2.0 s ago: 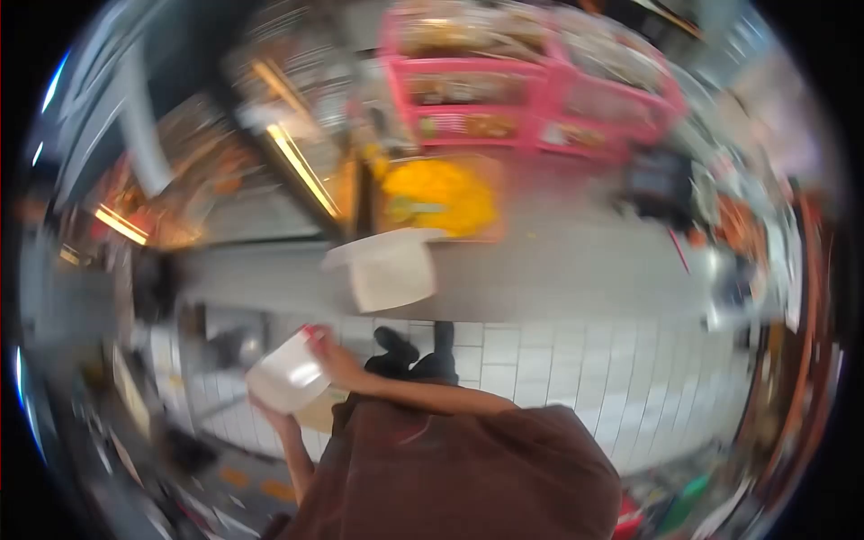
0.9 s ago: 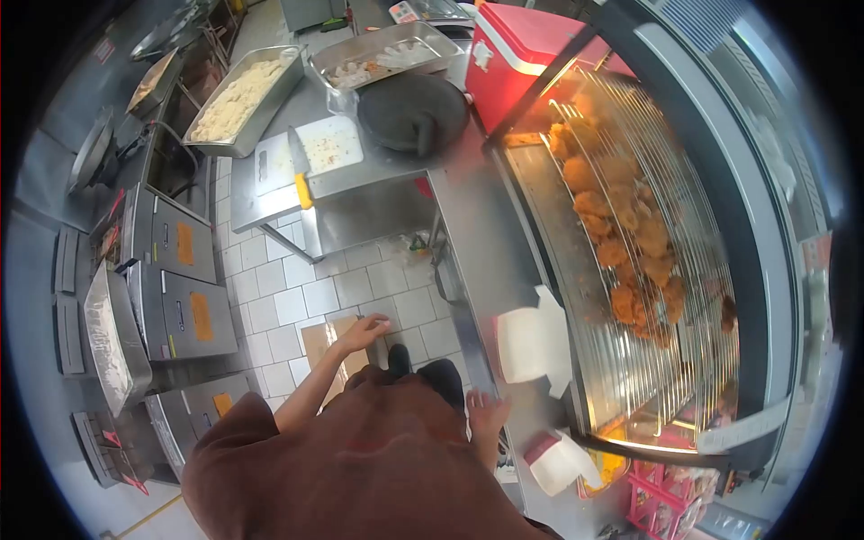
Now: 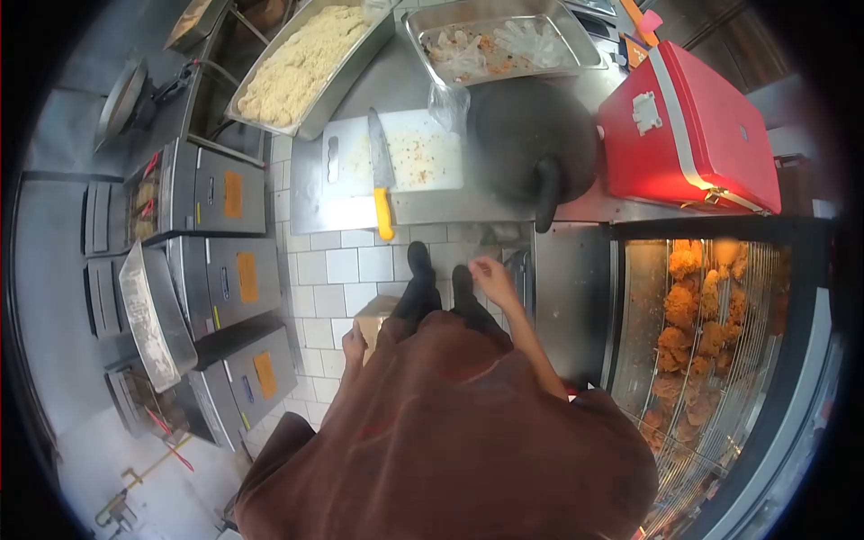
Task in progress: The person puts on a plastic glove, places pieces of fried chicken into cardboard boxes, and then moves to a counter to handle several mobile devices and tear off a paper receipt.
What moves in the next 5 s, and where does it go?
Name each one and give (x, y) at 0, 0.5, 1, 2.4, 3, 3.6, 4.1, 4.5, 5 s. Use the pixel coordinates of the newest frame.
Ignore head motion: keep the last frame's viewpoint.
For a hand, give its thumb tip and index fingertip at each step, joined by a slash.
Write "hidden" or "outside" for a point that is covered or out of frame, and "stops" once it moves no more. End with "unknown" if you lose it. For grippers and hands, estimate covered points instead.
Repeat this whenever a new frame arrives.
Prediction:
red and white cardboard box: (571, 393) (571, 393) (571, 393) (571, 393) (571, 393) (571, 393) (558, 415) (560, 411) (565, 416)
fried chicken piece: hidden hidden hidden hidden hidden (669, 297) (557, 404) (551, 423) (551, 423)
left hand: (357, 321)/(364, 336) (409, 139)/(417, 131) (477, 125)/(500, 114) (639, 249)/(650, 253) (645, 334)/(663, 322) (674, 331)/(685, 315) (569, 429)/(569, 417) (580, 421)/(584, 413) (674, 333)/(682, 325)
right hand: (469, 264)/(472, 262) (446, 106)/(452, 107) (420, 148)/(434, 142) (645, 316)/(684, 313) (614, 438)/(627, 443) (530, 442)/(532, 438) (539, 445)/(540, 448) (539, 436)/(541, 436) (511, 434)/(512, 436)

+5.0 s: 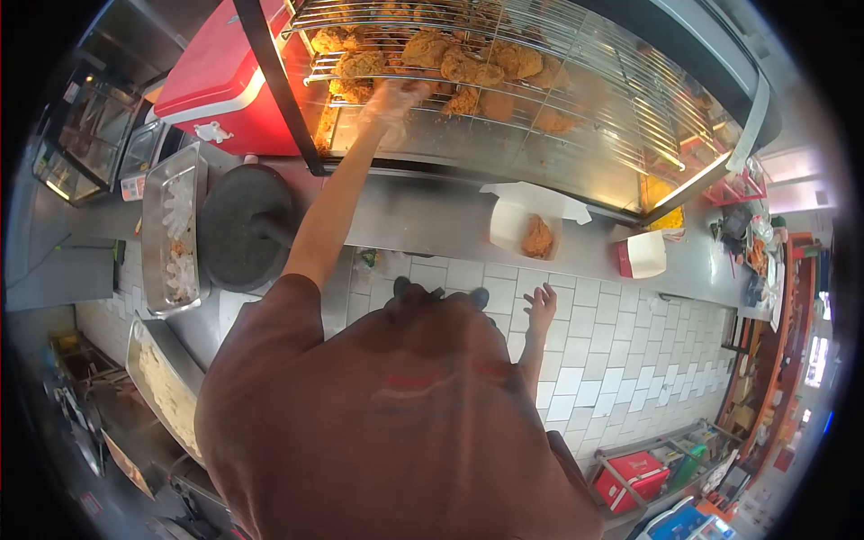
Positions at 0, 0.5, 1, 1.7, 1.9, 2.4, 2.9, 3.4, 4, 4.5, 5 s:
fried chicken piece: hidden hidden hidden hidden (423, 89) (414, 99) (410, 135) (401, 133) (438, 93) hidden hidden
left hand: (429, 92)/(426, 80) (361, 82)/(375, 77) (373, 149)/(398, 134) (463, 74)/(458, 56) (457, 82)/(448, 65) (401, 110)/(398, 102) (388, 128)/(407, 121) (379, 126)/(402, 118) (451, 96)/(453, 89) (533, 134)/(550, 110) (557, 140)/(557, 120)
right hand: (538, 288)/(545, 283) (527, 315)/(534, 313) (421, 236)/(430, 219) (482, 300)/(483, 289) (515, 305)/(516, 295) (519, 291)/(520, 283) (503, 292)/(505, 284) (489, 289)/(491, 282) (494, 295)/(497, 287) (509, 301)/(511, 296) (509, 307)/(511, 303)

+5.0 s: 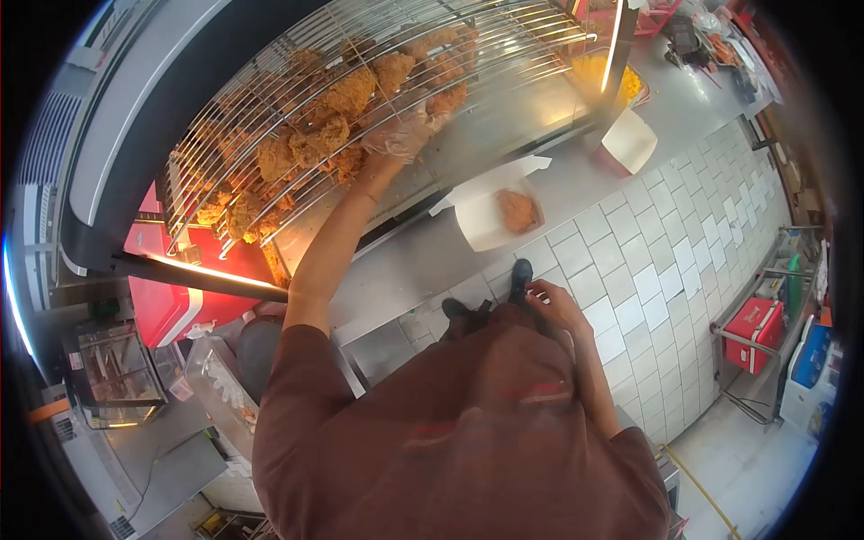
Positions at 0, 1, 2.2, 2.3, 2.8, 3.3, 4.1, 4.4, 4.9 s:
left hand: (452, 121)/(439, 99) (406, 111)/(399, 106) (440, 114)/(447, 103) (417, 125)/(421, 113) (319, 234)/(326, 212) (341, 194)/(333, 187) (328, 179)/(321, 167) (315, 145)/(307, 133) (294, 149)/(283, 140)
right hand: (530, 298)/(531, 291) (539, 295)/(541, 286) (541, 295)/(541, 285) (536, 293)/(536, 283) (416, 295)/(410, 275) (420, 324)/(420, 315) (504, 320)/(503, 319) (511, 314)/(509, 315) (514, 315)/(512, 319)

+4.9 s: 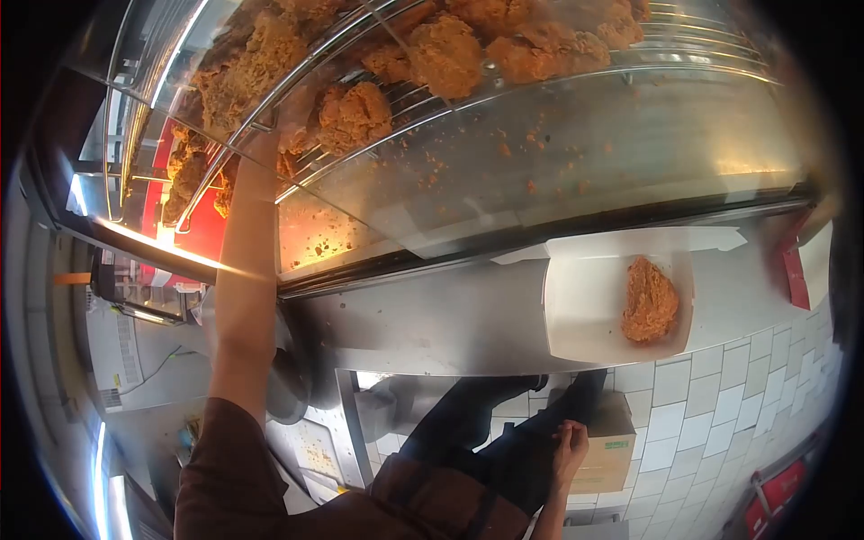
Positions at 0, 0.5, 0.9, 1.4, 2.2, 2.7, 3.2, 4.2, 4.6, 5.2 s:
red and white cardboard box: (809, 263) (809, 263) (809, 263) (809, 263) (809, 263) (800, 252) (792, 250) (820, 254) stops
fried chicken piece: hidden hidden hidden (242, 217) outside hidden (801, 250) stops
left hand: (306, 90)/(299, 76) (306, 85)/(297, 76) (317, 86)/(301, 83) (234, 236)/(240, 203) (145, 499)/(238, 418) unknown
right hand: (570, 423)/(566, 424) (572, 423)/(567, 424) (576, 427)/(572, 428) (596, 426)/(592, 424) unknown

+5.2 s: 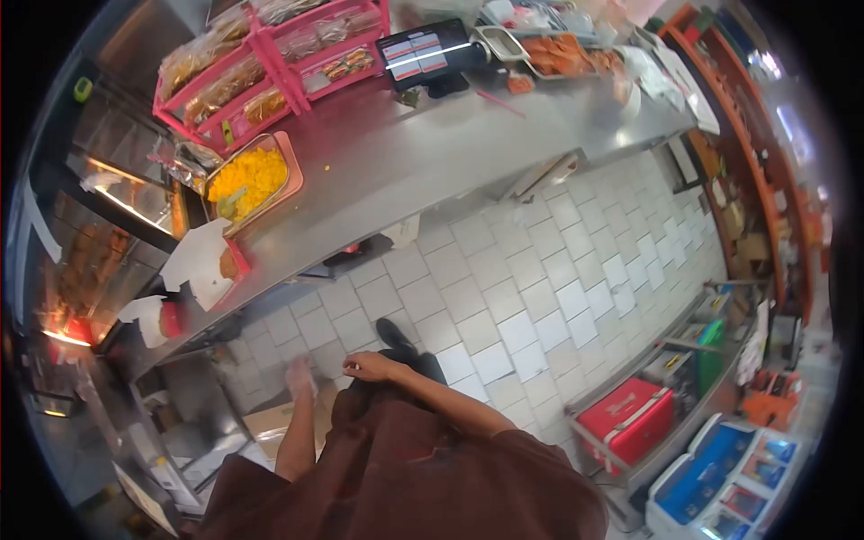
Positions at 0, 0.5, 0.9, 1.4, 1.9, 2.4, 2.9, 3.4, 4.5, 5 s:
small orange, white and green carton: hidden hidden hidden hidden hidden (326, 182) (418, 321) (418, 304) (394, 452) (308, 426)
left hand: (305, 358)/(304, 360) (343, 398)/(348, 392) (406, 369)/(412, 360) (411, 352)/(413, 342) (384, 354)/(385, 345) (389, 351)/(389, 341) (377, 371)/(379, 367) (408, 353)/(388, 360) (403, 481)/(397, 478) (316, 521)/(317, 512)
right hand: (345, 377)/(345, 372) (383, 311)/(385, 316) (393, 288)/(396, 289) (332, 201)/(332, 190) (314, 194)/(318, 186) (331, 191)/(335, 183) (433, 312)/(427, 304) (395, 279)/(388, 279) (406, 444)/(403, 444) (321, 431)/(315, 421)

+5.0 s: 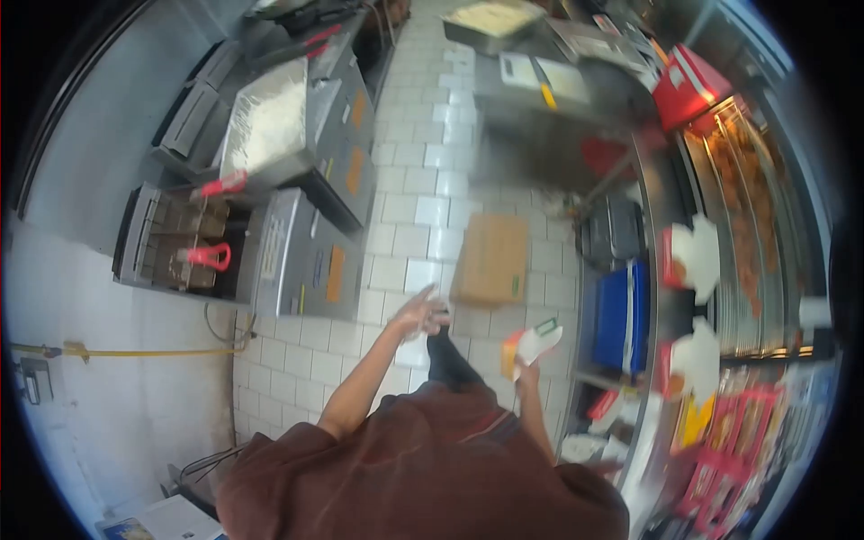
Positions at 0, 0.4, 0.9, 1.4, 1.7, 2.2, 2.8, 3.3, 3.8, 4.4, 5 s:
small orange, white and green carton: (529, 348) (416, 151) (381, 37) outside outside outside (630, 32) stops
left hand: (441, 300)/(436, 288) (376, 149)/(373, 153) (373, 44)/(373, 50) (401, 6)/(403, 11) outside outside outside outside outside (595, 1)/(598, 5) outside/(606, 1)
right hand: (516, 356)/(521, 347) (410, 160)/(402, 164) (381, 40)/(381, 48) outside/(400, 2) outside outside (636, 40)/(634, 41) (606, 39)/(613, 43) (608, 36)/(614, 41) outside (607, 16)/(611, 18)

